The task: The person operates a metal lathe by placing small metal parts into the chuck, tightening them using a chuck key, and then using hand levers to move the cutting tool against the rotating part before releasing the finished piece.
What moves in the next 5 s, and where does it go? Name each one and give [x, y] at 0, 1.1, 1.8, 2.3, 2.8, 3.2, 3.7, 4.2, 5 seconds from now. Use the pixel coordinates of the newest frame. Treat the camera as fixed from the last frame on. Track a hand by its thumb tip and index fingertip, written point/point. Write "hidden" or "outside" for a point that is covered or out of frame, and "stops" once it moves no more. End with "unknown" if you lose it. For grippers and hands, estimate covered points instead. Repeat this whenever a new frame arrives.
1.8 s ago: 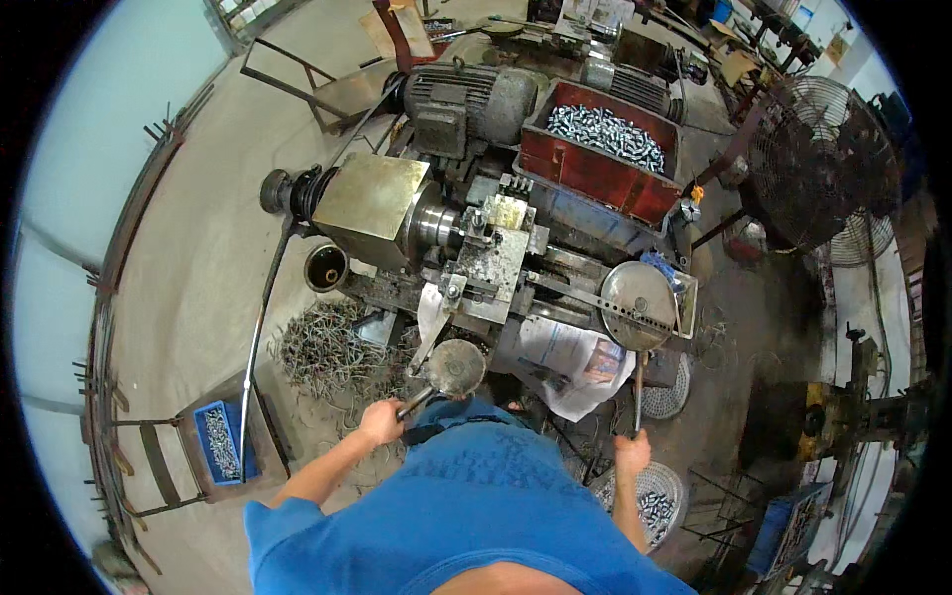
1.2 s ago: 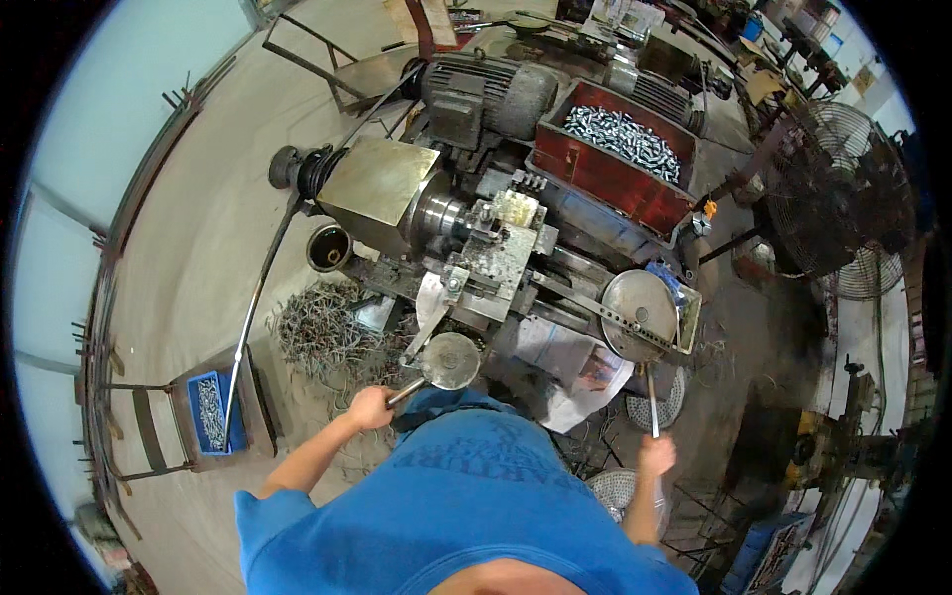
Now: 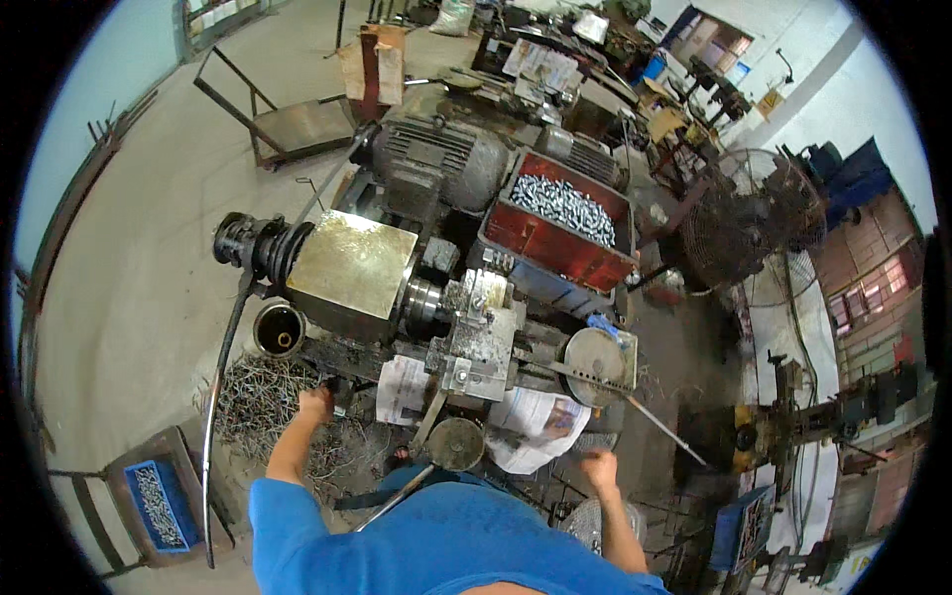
long curved chuck clamping lever: [217, 387] [254, 418] [225, 407] [214, 382] [221, 423] [252, 430] [252, 430] [252, 430] [250, 400]
small shiny metal part: [448, 306] [458, 305] [573, 457] hidden hidden hidden hidden hidden hidden
small shiny metal part: hidden hidden hidden hidden [577, 540] [560, 450] [469, 438] [444, 422] [445, 297]
left hand: [329, 402]/[322, 395] [270, 452]/[262, 450] [239, 414]/[239, 420] [223, 409]/[221, 410] [240, 448]/[218, 432] [408, 436]/[399, 418] [465, 435]/[453, 435] [439, 418]/[432, 422] [261, 436]/[250, 427]
right hand: [584, 463]/[585, 456] [468, 315]/[473, 303] [566, 474]/[571, 460] [577, 546]/[580, 547] [575, 540]/[578, 543] [552, 477]/[553, 453] [485, 471]/[467, 447] [470, 443]/[449, 430] [455, 322]/[447, 312]

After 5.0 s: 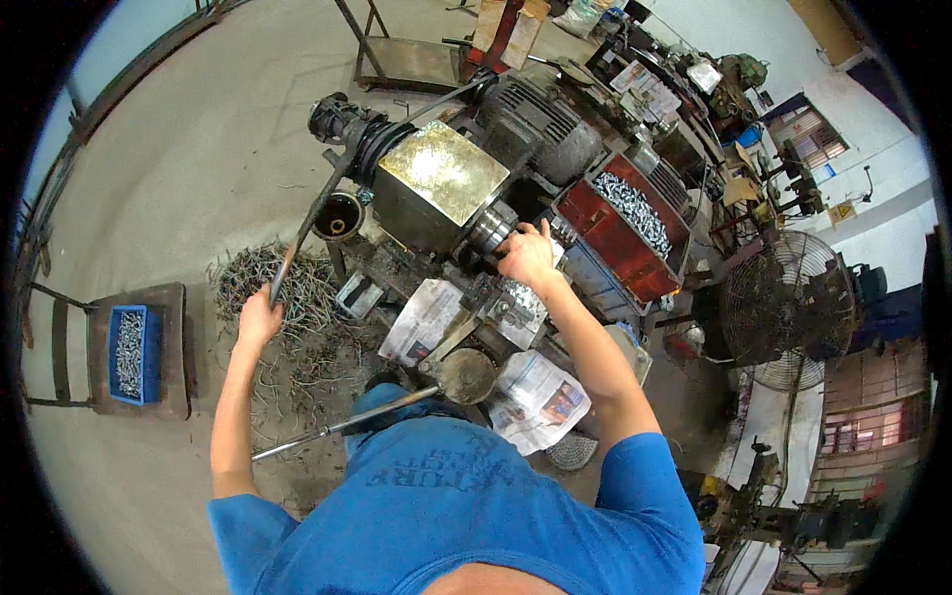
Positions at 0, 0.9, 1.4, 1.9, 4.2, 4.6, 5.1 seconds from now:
long curved chuck clamping lever: [284, 268] [245, 245] [245, 245] [245, 245] [245, 245] [245, 245] [281, 270]
short steel feed lever with small disc: [342, 425] [342, 425] [342, 425] [369, 406] [397, 408] stops
long steel feed lever with large disc: [652, 458] [652, 458] [654, 455] [614, 468] [650, 461] stops
steel lathe tool carriage: [518, 302] [518, 302] [518, 302] [535, 292] stops
left hand: [278, 307]/[271, 295] [351, 313]/[342, 305] [327, 302]/[324, 291] [371, 419]/[371, 403] [347, 301]/[339, 300] [302, 267]/[300, 259] [279, 310]/[261, 320]
right hand: [509, 267]/[504, 257] [567, 378]/[571, 358] [629, 455]/[644, 438] [609, 474]/[613, 475] [584, 438]/[592, 427] [506, 272]/[508, 259] [494, 263]/[496, 258]

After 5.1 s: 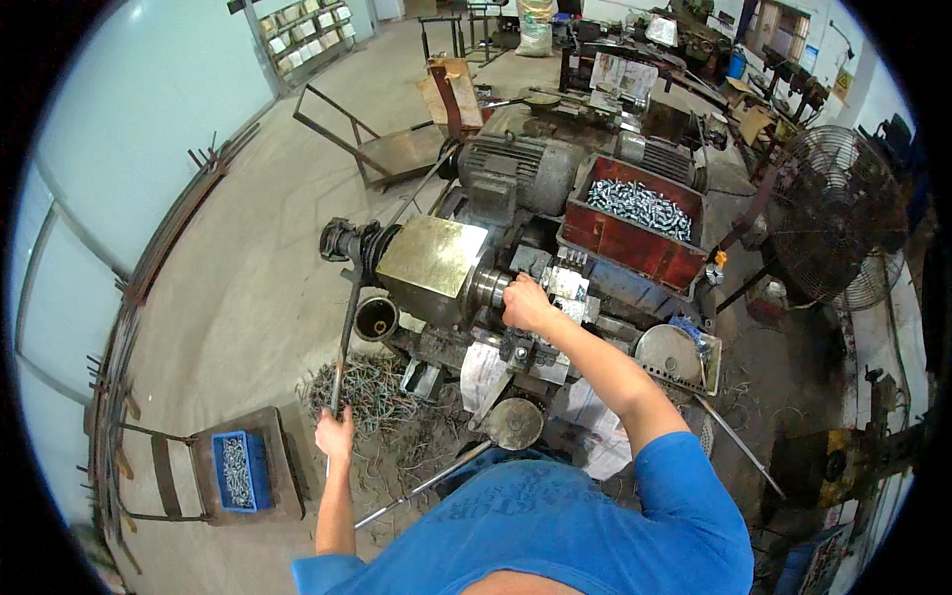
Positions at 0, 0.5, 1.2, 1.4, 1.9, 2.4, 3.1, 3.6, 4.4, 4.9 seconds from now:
long curved chuck clamping lever: [339, 375] [337, 375] [316, 349] [315, 346] [324, 378] [337, 384] [337, 384] [334, 377] [343, 382] [284, 354]
small shiny metal part: [507, 293] [601, 234] hidden hidden hidden hidden hidden hidden hidden hidden
small shiny metal part: hidden hidden hidden hidden [645, 537] [553, 409] [515, 390] [516, 291] stops
left hand: [345, 407]/[333, 418] [348, 396]/[345, 399] [324, 387]/[324, 390] [321, 383]/[321, 390] [334, 400]/[326, 392] [548, 410]/[537, 408] [505, 389]/[506, 395] [329, 381]/[325, 364] [338, 419]/[332, 413] [285, 372]/[284, 364]
right hand: [513, 313]/[515, 308] [604, 261]/[602, 226] [603, 559]/[610, 554] [616, 567]/[625, 565] [636, 546]/[642, 540] [555, 450]/[546, 418] [532, 421]/[517, 399] [528, 314]/[527, 306] [525, 315]/[524, 308] [527, 327]/[516, 307]

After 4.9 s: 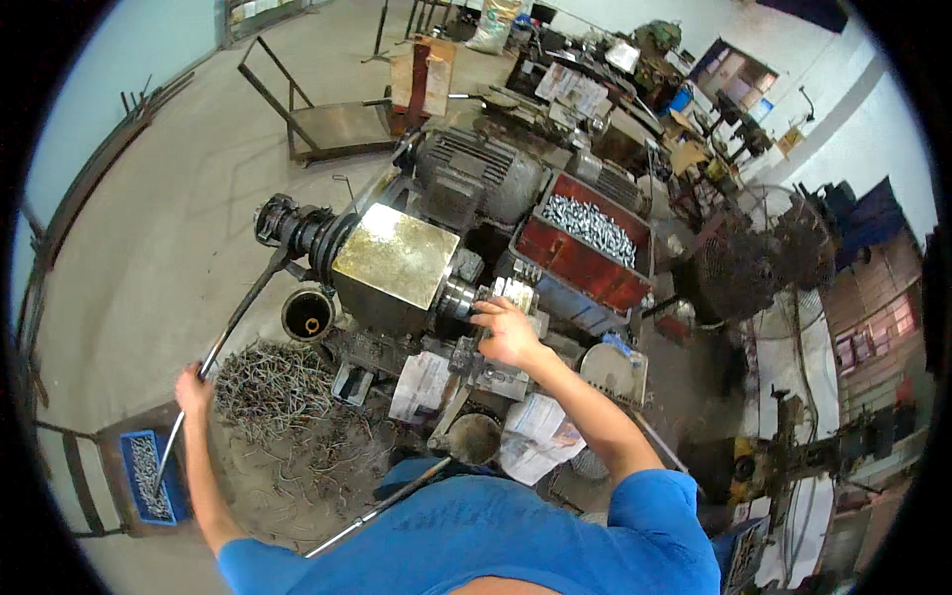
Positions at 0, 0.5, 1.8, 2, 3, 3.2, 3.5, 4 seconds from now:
long curved chuck clamping lever: [210, 357] [239, 374] stops
short steel feed lever with small disc: [378, 509] [378, 509] [376, 484] [374, 484] [426, 479] stops
long steel feed lever with large disc: [665, 448] [665, 448] [596, 471] [595, 471] [669, 454] stops
left hand: [207, 376]/[205, 365] [331, 389]/[332, 380] [364, 495]/[365, 486] [360, 494]/[359, 486] [335, 393]/[324, 378] [345, 387]/[331, 379] [350, 397]/[344, 389] [313, 374]/[307, 367]
right hand: [490, 343]/[479, 321] [587, 434]/[586, 417] [583, 497]/[588, 498] [578, 497]/[582, 499] [569, 507]/[577, 498] [569, 518]/[574, 511] [581, 512]/[586, 507] [507, 352]/[506, 330]

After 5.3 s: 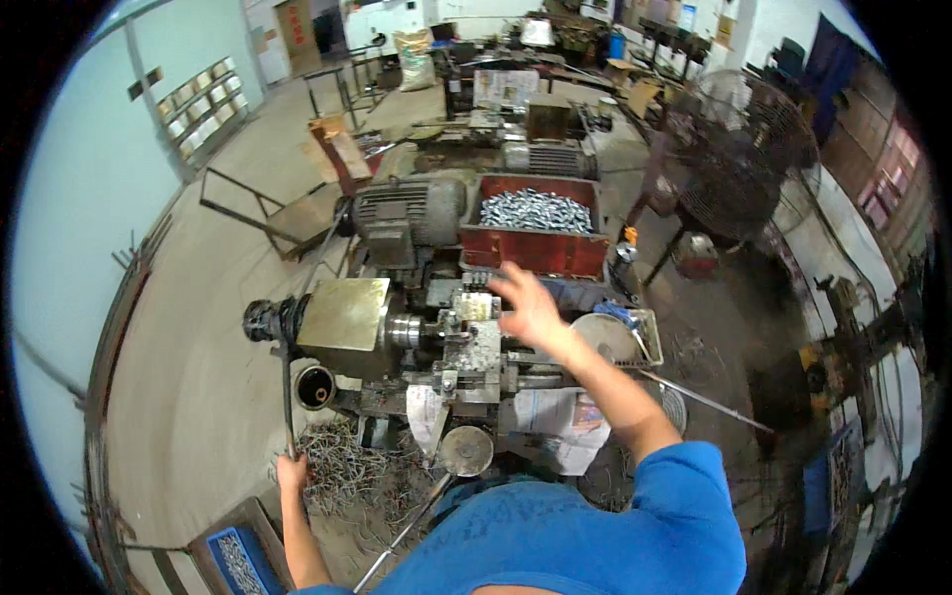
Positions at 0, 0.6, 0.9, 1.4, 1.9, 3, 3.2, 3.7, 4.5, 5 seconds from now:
long curved chuck clamping lever: [289, 439] [275, 426] [271, 428] [294, 455] [294, 455] [294, 455] [291, 447] [238, 440] [264, 448] [264, 448]
short steel feed lever with small disc: [402, 533] [402, 533] [402, 533] [402, 533] [402, 533] [402, 533] [402, 533] [402, 533] [402, 533] [413, 513]
long steel feed lever with large disc: [710, 402] [710, 402] [710, 402] [710, 402] [710, 402] [710, 402] [710, 402] [710, 402] [701, 399] [653, 441]
small shiny metal part: hidden hidden hidden [580, 445] [497, 433] [436, 328] [437, 330] [435, 330] [428, 334] [428, 334]
left hand: [302, 456]/[296, 462] [286, 452]/[286, 456] [284, 453]/[285, 458] [362, 414]/[361, 407] [496, 431]/[493, 437] [295, 486]/[289, 487] [307, 487]/[299, 489] [242, 460]/[236, 450] [355, 458]/[349, 451] [417, 525]/[417, 512]
right hand: [510, 320]/[498, 283] [616, 553]/[622, 553] [626, 550]/[632, 546] [582, 474]/[580, 455] [509, 461]/[495, 442] [439, 350]/[440, 340] [440, 352]/[441, 343] [445, 362]/[438, 344] [677, 410]/[684, 382] [656, 464]/[664, 461]

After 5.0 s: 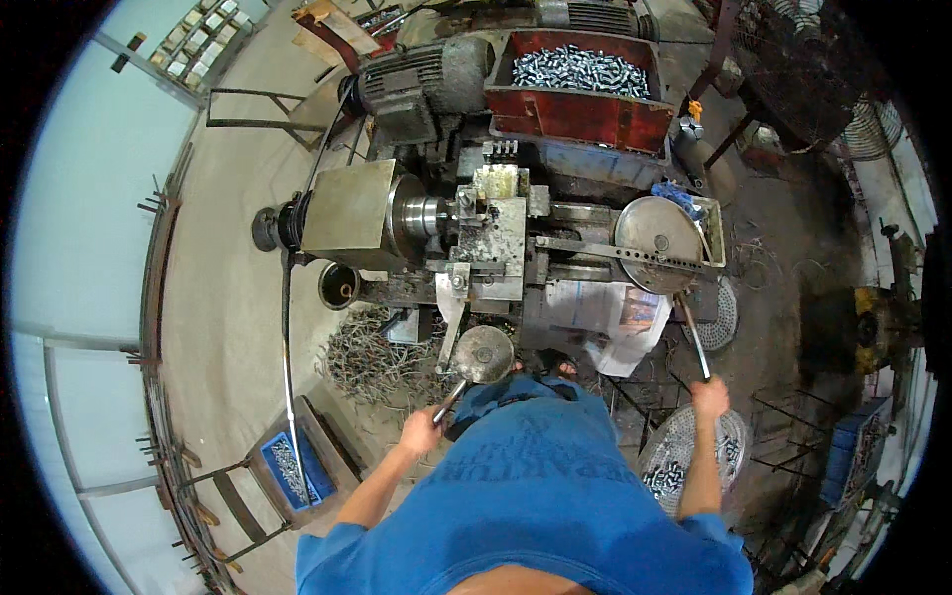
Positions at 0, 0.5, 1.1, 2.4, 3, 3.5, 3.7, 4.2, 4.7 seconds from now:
long curved chuck clamping lever: [286, 372] [286, 372] [286, 372] [286, 372] [308, 356] [310, 348] [310, 344] [301, 332] [299, 333]
short steel feed lever with small disc: [437, 416] [436, 415] [421, 440] stops
long steel feed lever with large disc: [702, 357] [672, 363] [768, 325] stops
small shiny metal part: [448, 216] [448, 216] [448, 216] [457, 212] [458, 210] [576, 207] [652, 316] hidden hidden
left hand: [442, 427]/[444, 412] [435, 423]/[440, 413] [430, 392]/[432, 389] [329, 321]/[326, 314] [337, 384]/[329, 393] [336, 360]/[335, 366] [325, 357]/[325, 362] [313, 355]/[314, 360] [311, 358]/[309, 363]
right hand: [701, 384]/[710, 382] [664, 396]/[668, 396] [724, 320]/[744, 296] [465, 239]/[464, 226] [466, 228]/[470, 217] [588, 244]/[579, 209] [652, 335]/[657, 316] [652, 492]/[658, 491] [655, 461]/[663, 460]

